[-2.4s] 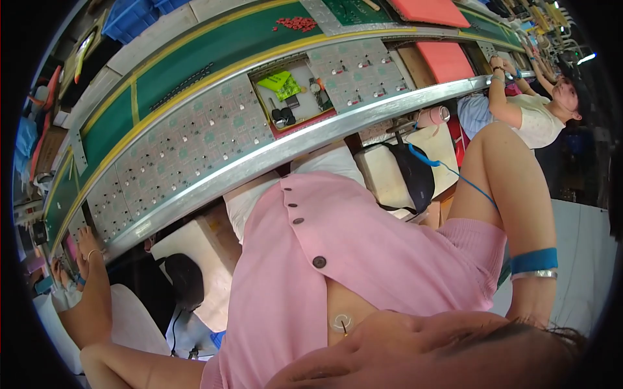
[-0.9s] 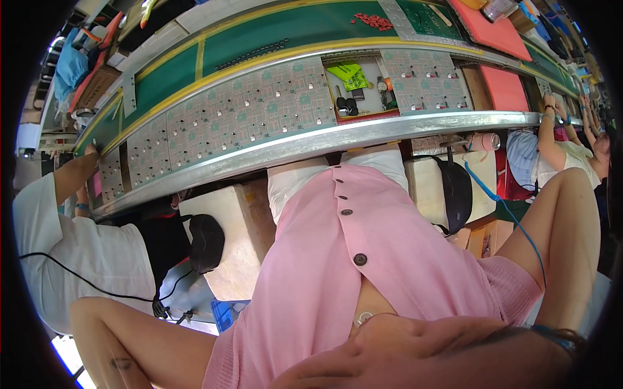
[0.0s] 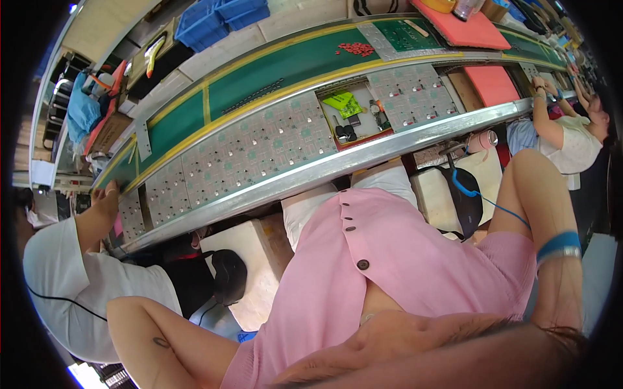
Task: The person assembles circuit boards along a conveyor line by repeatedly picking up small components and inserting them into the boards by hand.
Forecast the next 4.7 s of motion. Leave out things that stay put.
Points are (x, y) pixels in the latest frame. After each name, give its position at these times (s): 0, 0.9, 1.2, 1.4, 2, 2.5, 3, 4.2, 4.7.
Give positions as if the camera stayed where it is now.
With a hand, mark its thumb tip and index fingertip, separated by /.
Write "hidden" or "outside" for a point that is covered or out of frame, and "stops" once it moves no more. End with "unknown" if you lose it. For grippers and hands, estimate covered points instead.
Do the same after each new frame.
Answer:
gray circuit board panel: (290, 132) (290, 132) (290, 132) (303, 129) (342, 115) stops
gray circuit board panel: (216, 165) (216, 165) (215, 168) (223, 166) (268, 143) stops
small red capacitor: hidden hidden hidden hidden (338, 62) (388, 67) (395, 63) (386, 73) (367, 100)
left hand: (118, 259)/(98, 257) (231, 197)/(212, 183) (242, 193)/(224, 181) (260, 190)/(239, 175) (270, 100)/(269, 96) (280, 96)/(280, 92) (364, 103)/(369, 101) (300, 85)/(299, 81) (266, 94)/(265, 91)

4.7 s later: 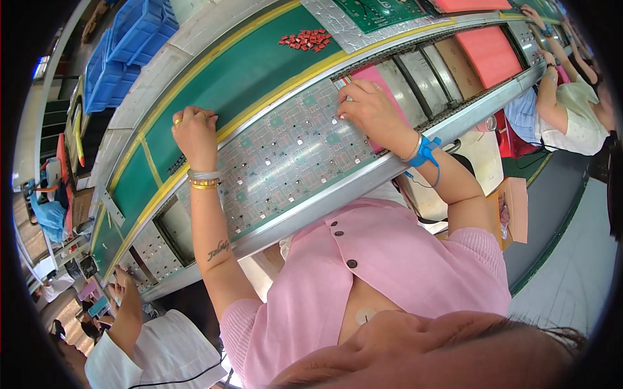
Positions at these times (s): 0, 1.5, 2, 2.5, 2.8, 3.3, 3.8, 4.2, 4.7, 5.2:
small red capacitor: hidden (361, 43) (358, 40) (373, 151) (360, 157) stops
small red capacitor: hidden hidden hidden hidden hidden hidden (317, 41) (339, 76) stops
left hand: (213, 118)/(212, 115) (359, 153)/(364, 149) (354, 154)/(365, 148) (205, 125)/(201, 120) (206, 123)/(203, 120) (209, 122)/(206, 119) (294, 153)/(297, 146) (301, 136)/(309, 130) stops
right hand: (346, 119)/(347, 117) (358, 46)/(358, 41) (355, 44)/(353, 39) (380, 153)/(380, 148) (368, 157)/(365, 154) (368, 138)/(362, 131) (320, 48)/(324, 43) (344, 80)/(344, 70) (346, 82)/(344, 74) (347, 84)/(345, 76)

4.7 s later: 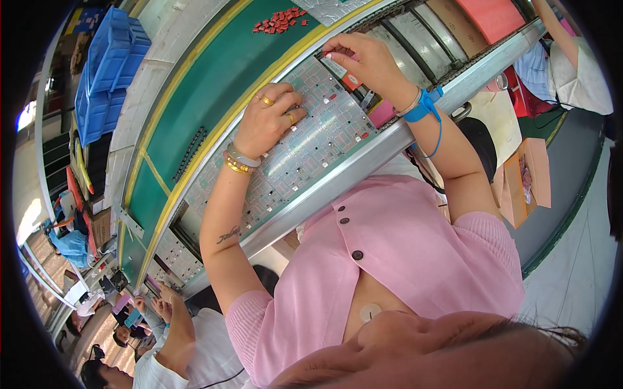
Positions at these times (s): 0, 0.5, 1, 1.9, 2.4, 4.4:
small red capacitor: (325, 53) (327, 55) (299, 122) hidden hidden hidden
small red capacitor: hidden hidden hidden (301, 23) (309, 36) hidden
left hand: (296, 121)/(304, 112) (292, 122)/(298, 114) (207, 131)/(203, 127) (311, 164)/(313, 155) (328, 155)/(333, 150) (327, 154)/(333, 148)
right hand: (332, 57)/(328, 49) (333, 58)/(330, 50) (307, 121)/(303, 118) (305, 29)/(310, 23) (312, 39)/(311, 32) unknown

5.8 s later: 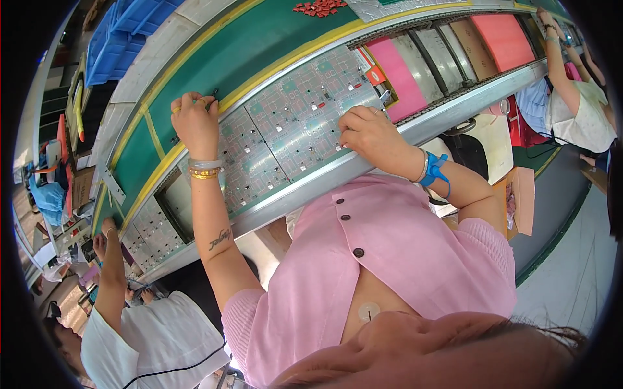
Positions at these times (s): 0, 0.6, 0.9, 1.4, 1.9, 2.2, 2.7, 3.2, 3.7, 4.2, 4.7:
gray circuit board panel: (313, 111) (313, 111) (313, 111) (313, 111) (313, 111) (313, 111) (313, 111) (322, 110) (335, 100) (327, 98) (330, 103)
small red capacitor: hidden hidden hidden hidden hidden (319, 13) (321, 15) (328, 53) (334, 95) hidden hidden
left hand: (214, 104)/(211, 101) (266, 127)/(267, 120) (277, 128)/(283, 121) unknown
right hand: (350, 146)/(349, 144) (320, 20)/(325, 14) (318, 22)/(322, 16) (318, 14)/(326, 12) (322, 14)/(324, 8) (323, 15)/(325, 10) (326, 16)/(326, 12) (330, 17)/(326, 8) (347, 87)/(343, 84) (346, 101)/(345, 99) (341, 119)/(342, 116)

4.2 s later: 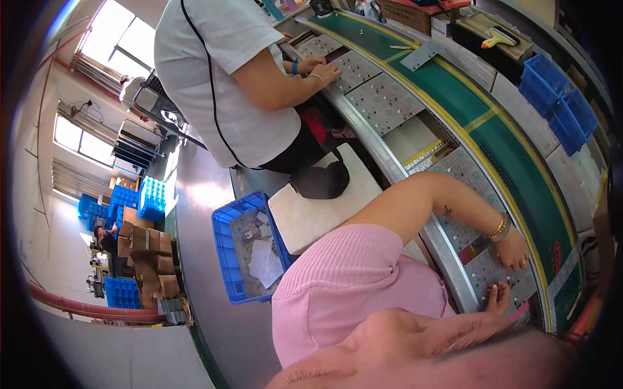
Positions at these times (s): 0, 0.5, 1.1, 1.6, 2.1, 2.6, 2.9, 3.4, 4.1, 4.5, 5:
small red capacitor: hidden hidden (507, 281) (508, 259) (501, 260) (504, 269) (506, 274) (509, 283) stops
small red capacitor: hidden hidden hidden hidden hidden hidden (546, 254) (538, 264) (533, 280) (533, 280) (509, 280)
left hand: (506, 262)/(507, 259) (495, 256)/(497, 255) (497, 164)/(502, 162) (510, 185)/(512, 183) (509, 185)/(511, 182) (513, 208)/(515, 207) (487, 240)/(491, 238) (472, 262)/(478, 267) (474, 276)/(476, 281) (475, 277)/(477, 281) (480, 257)/(491, 262)
right hand: (495, 285)/(496, 284) (486, 284)/(487, 284) (499, 286)/(504, 282) (501, 263)/(504, 261) (494, 262)/(496, 261) (551, 254)/(555, 249) (547, 255)/(549, 254) (536, 267)/(541, 263) (530, 283)/(536, 280) (529, 282)/(535, 279) (506, 285)/(509, 281)

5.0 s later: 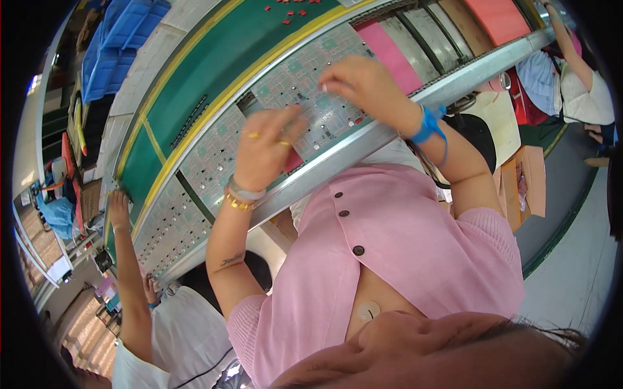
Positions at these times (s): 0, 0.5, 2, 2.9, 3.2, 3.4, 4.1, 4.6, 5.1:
gray circuit board panel: (224, 158) (248, 151) (261, 132) stops
small red capacitor: (322, 86) (324, 140) (356, 123) stops
small red capacitor: hidden hidden (308, 57) (312, 61) (311, 61) (310, 61) (298, 99) (294, 107) hidden
left hand: (290, 140)/(295, 124) (246, 164)/(229, 151) (210, 108)/(207, 104) (291, 105)/(299, 99) (292, 105)/(300, 98) (292, 105)/(300, 98) (206, 114)/(203, 110) (206, 111)/(203, 107) (298, 146)/(299, 138)
right hand: (330, 88)/(326, 82) (332, 140)/(332, 138) (314, 59)/(312, 53) (317, 63)/(315, 57) (316, 65)/(315, 57) (315, 65)/(314, 58) (304, 102)/(301, 97) (299, 109)/(296, 104) (292, 24)/(295, 18)

